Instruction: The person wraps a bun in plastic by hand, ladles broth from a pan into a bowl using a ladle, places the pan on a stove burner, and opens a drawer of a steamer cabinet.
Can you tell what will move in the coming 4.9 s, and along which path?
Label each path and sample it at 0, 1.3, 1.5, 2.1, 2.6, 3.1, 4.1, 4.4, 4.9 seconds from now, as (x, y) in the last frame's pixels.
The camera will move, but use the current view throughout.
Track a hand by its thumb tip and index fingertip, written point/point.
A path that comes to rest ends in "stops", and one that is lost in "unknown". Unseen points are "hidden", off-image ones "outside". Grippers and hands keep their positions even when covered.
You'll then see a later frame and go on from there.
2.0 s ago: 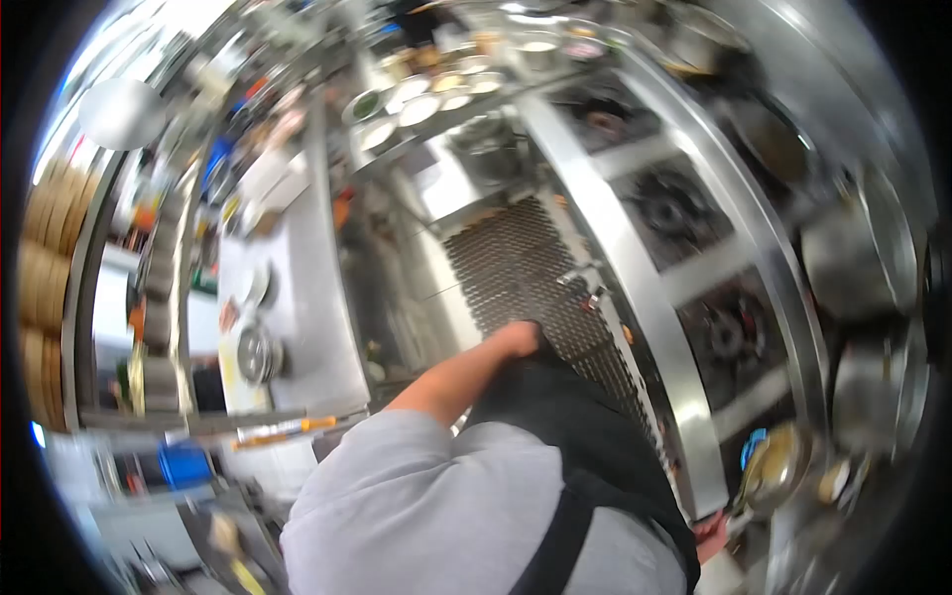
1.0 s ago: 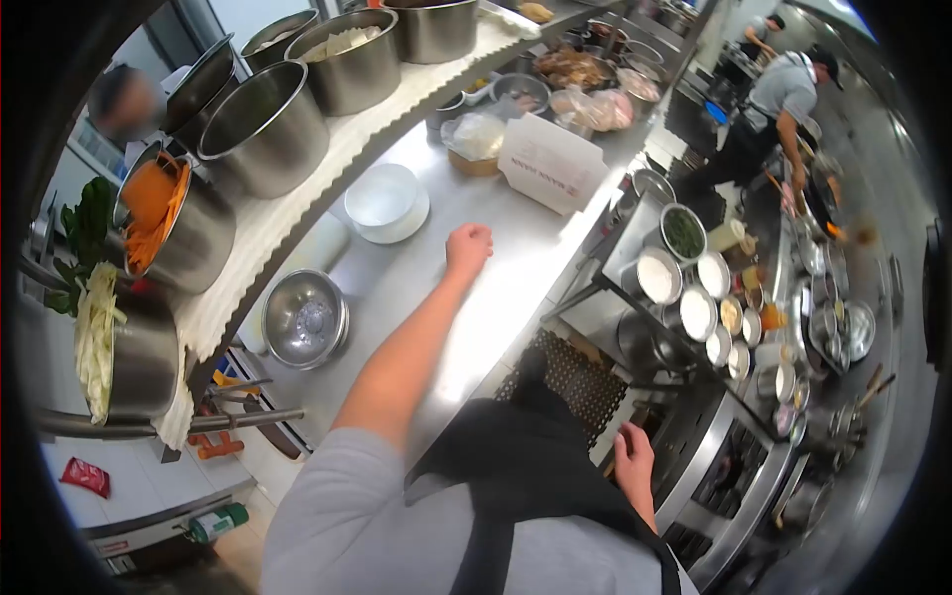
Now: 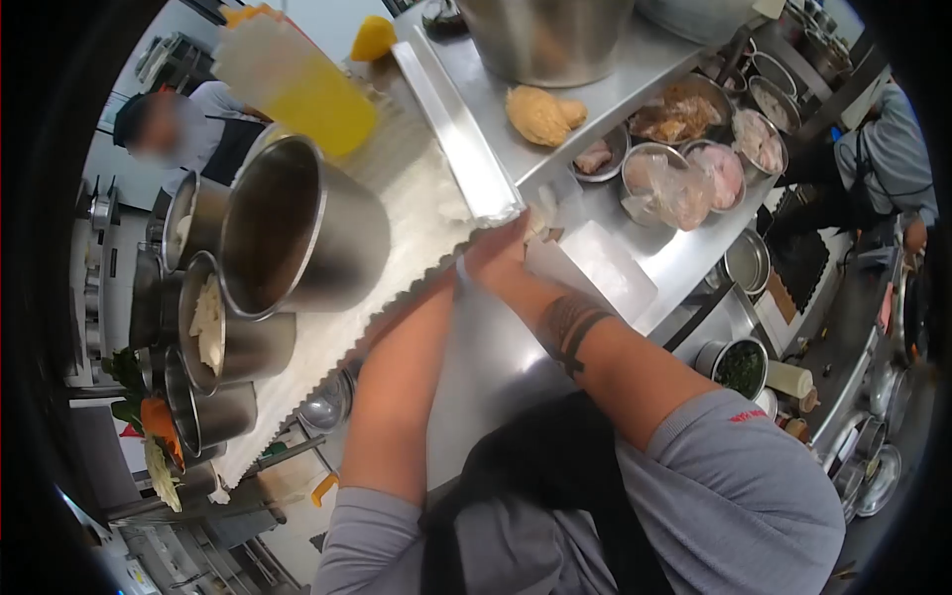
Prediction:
large white steamed bun: (513, 219) (513, 219) (494, 260) (480, 370) stops
clear plastic bag: (544, 205) (500, 228) (484, 267) (465, 380) (450, 376) (402, 424) (395, 440) stops
round bamboo steamer basket: (513, 251) (513, 251) (511, 277) (479, 378) stops
left hand: (500, 218)/(497, 233) (476, 263)/(482, 266) (467, 318)/(476, 319) (429, 435)/(437, 432) (396, 415)/(402, 410) (403, 439)/(403, 436) (370, 460)/(367, 456) (365, 457)/(363, 452) (368, 454)/(365, 448)
right hand: (469, 246)/(493, 206) (479, 296)/(479, 273) (481, 338)/(479, 314) (502, 394)/(516, 365) (490, 379)/(499, 374) (420, 478)/(418, 470) (443, 407)/(453, 365) (434, 412)/(428, 378) (432, 414)/(425, 381)

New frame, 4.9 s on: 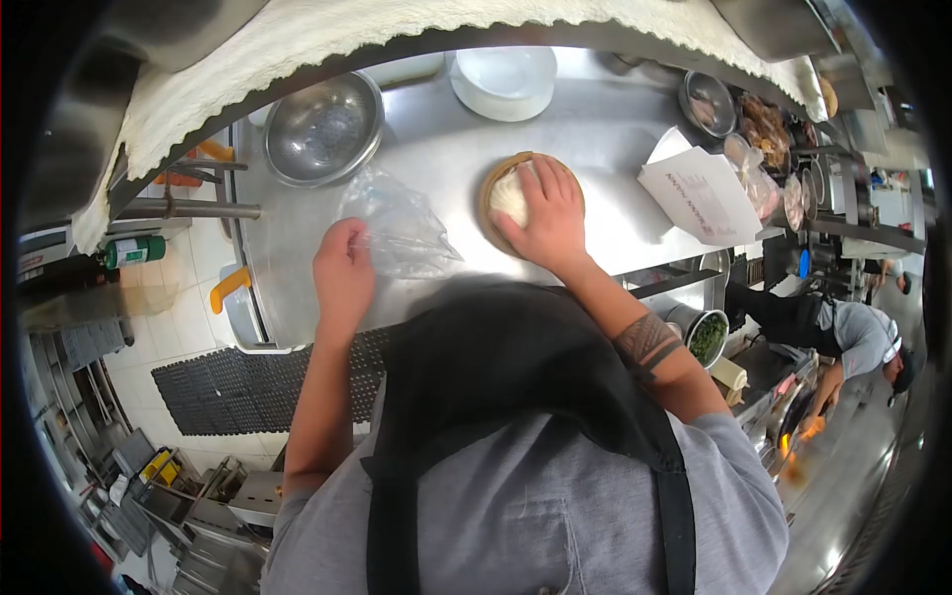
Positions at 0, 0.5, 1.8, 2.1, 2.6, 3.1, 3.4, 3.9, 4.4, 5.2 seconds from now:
large white steamed bun: (515, 196) (515, 196) (523, 197) (544, 194) (559, 193) (585, 164) (587, 187) (620, 226) (552, 213) (562, 243)
clear plastic bag: (396, 225) (413, 236) (429, 240) stops
round bamboo steamer basket: (516, 204) (516, 204) (528, 205) (557, 204) (578, 192) (618, 179) (616, 182) (582, 156) (629, 158) (629, 158)
left hand: (361, 236)/(360, 225) (437, 248)/(445, 221) (508, 220)/(500, 221) (523, 217)/(526, 217) (564, 231)/(548, 209) (618, 191)/(609, 179) (597, 205)/(593, 186) (523, 175)/(528, 167) (522, 164)/(586, 172) (485, 237)/(483, 204)
right hand: (500, 213)/(523, 168) (505, 217)/(528, 169) (518, 205)/(543, 156) (543, 208)/(561, 156) (588, 190)/(597, 150) (640, 145)/(608, 138) (647, 163)/(606, 155) (680, 203)/(645, 185) (630, 215)/(631, 161) (623, 230)/(579, 215)

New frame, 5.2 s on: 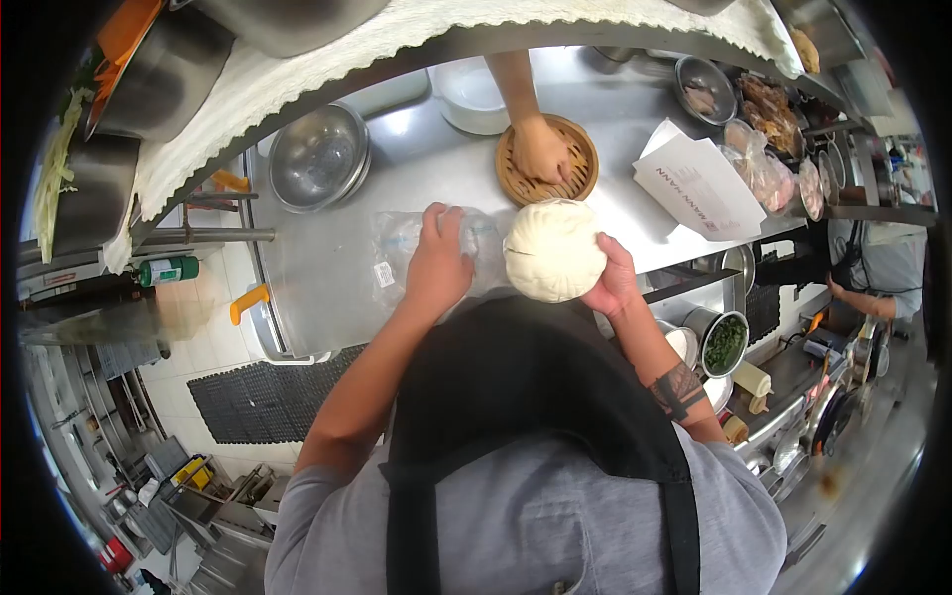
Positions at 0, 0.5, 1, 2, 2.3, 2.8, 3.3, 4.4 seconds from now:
large white steamed bun: (553, 250) (587, 253) (630, 270) (480, 236) (490, 223) (489, 217) (481, 215) (503, 228)
clear plastic bag: (424, 250) (409, 236) (409, 236) (369, 244) (387, 230) (392, 221) (393, 213) (385, 203)
left hand: (464, 249)/(459, 217) (543, 206)/(538, 166) (560, 194)/(555, 149) (438, 232)/(435, 225) (453, 238)/(452, 226) (470, 229)/(471, 218) (430, 211)/(417, 199) (485, 227)/(482, 223)
right hand: (600, 232)/(559, 220) (640, 239)/(595, 218) (683, 263)/(641, 235) (509, 214)/(478, 209) (528, 207)/(493, 195) (526, 206)/(484, 193) (518, 204)/(484, 190) (540, 199)/(492, 193)

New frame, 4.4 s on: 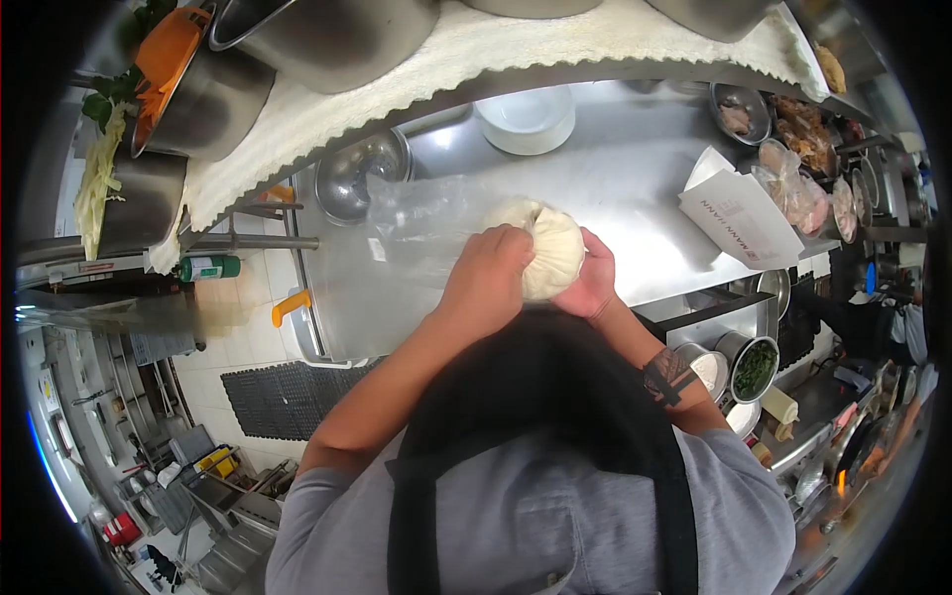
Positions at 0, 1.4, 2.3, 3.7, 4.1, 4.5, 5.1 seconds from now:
large white steamed bun: (541, 250) (626, 293) (640, 294) (612, 273) (546, 272) stops
clear plastic bag: (428, 223) (444, 161) (552, 153) (496, 181) (495, 210) (500, 240) (492, 266)
left hand: (523, 251)/(520, 247) (561, 215)/(567, 206) (526, 216)/(520, 205) (445, 221)/(446, 213) (444, 232)/(442, 224) (456, 268)/(457, 258) (455, 260)/(463, 253)
right hand: (577, 223)/(532, 216) (601, 214)/(548, 207) (658, 221)/(614, 200) (628, 232)/(592, 231) (615, 218)/(611, 219) (544, 245)/(540, 233) (515, 266)/(518, 262)

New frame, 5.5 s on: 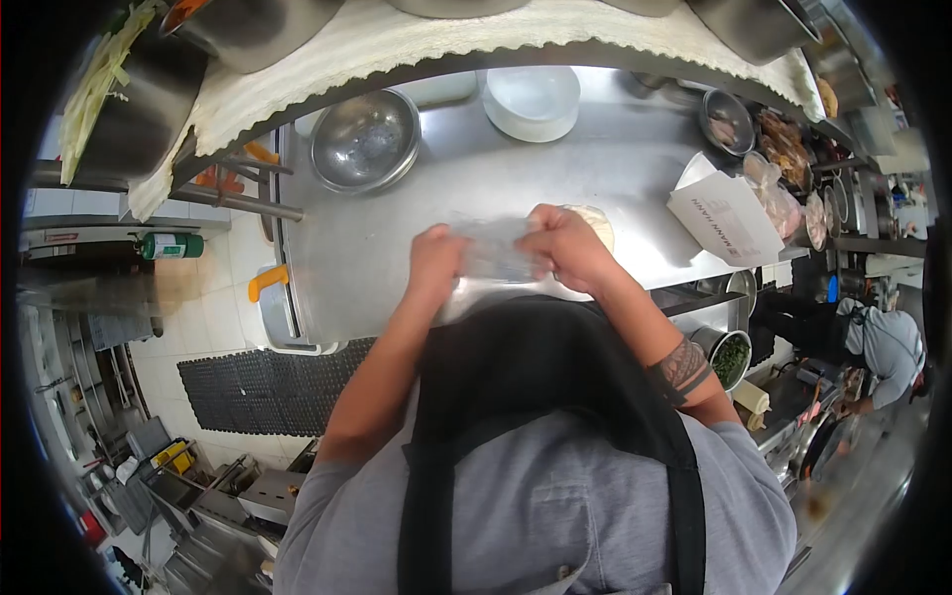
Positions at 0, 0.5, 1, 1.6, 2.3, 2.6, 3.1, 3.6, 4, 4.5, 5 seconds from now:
large white steamed bun: (589, 231) (589, 231) (589, 231) (589, 231) (584, 243) (601, 242) (599, 241) (605, 241) (593, 243) (633, 237) (628, 266)
clear plastic bag: (495, 250) (501, 242) (495, 232) (503, 211) (528, 211) (553, 205) (535, 170) (558, 189) (549, 199) (603, 147) (562, 208)
left hand: (474, 242)/(471, 238) (469, 245)/(462, 219) (447, 243)/(447, 228) (475, 240)/(470, 209) (526, 240)/(517, 213) (537, 233)/(530, 206) (529, 199)/(519, 168) (546, 214)/(541, 180) (540, 216)/(533, 193) (579, 179)/(575, 147) (528, 220)/(539, 187)
right hand: (528, 233)/(546, 227) (531, 222)/(524, 216) (547, 221)/(535, 209) (550, 192)/(552, 182) (599, 226)/(583, 234) (609, 228)/(581, 219) (600, 227)/(578, 225) (607, 225)/(577, 224) (613, 230)/(577, 231) (635, 215)/(593, 201) (634, 236)/(594, 226)

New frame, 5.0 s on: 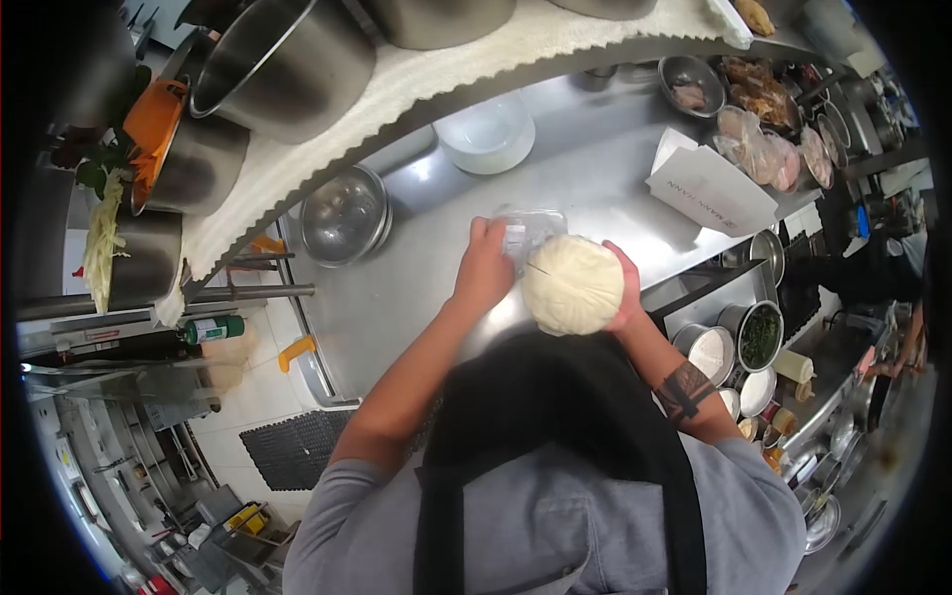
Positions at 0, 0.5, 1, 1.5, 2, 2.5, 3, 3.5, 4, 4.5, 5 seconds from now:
large white steamed bun: (573, 284) (551, 274) (544, 238) (538, 220) (560, 251) (544, 312) (539, 293) (543, 246) (550, 242) (535, 235) (551, 251)
clear plastic bag: (528, 234) (514, 242) (500, 224) (492, 201) (506, 253) (493, 322) (515, 280) (518, 219) (531, 213) (527, 221) (553, 241)
left hand: (498, 253)/(500, 219) (506, 283)/(515, 248) (502, 277)/(511, 250) (504, 280)/(502, 269) (460, 276)/(469, 252) (502, 251)/(502, 251) (520, 225)/(510, 218) (544, 255)/(533, 246) (540, 244)/(539, 235) (547, 259)/(542, 253) (533, 224)/(523, 221)
right hand: (605, 241)/(560, 243) (572, 238)/(537, 246) (573, 209)/(531, 206) (575, 190)/(526, 183) (591, 204)/(546, 202) (553, 241)/(525, 265) (555, 234)/(511, 246) (566, 217)/(530, 195) (564, 217)/(534, 192) (560, 216)/(528, 210) (563, 221)/(537, 222)

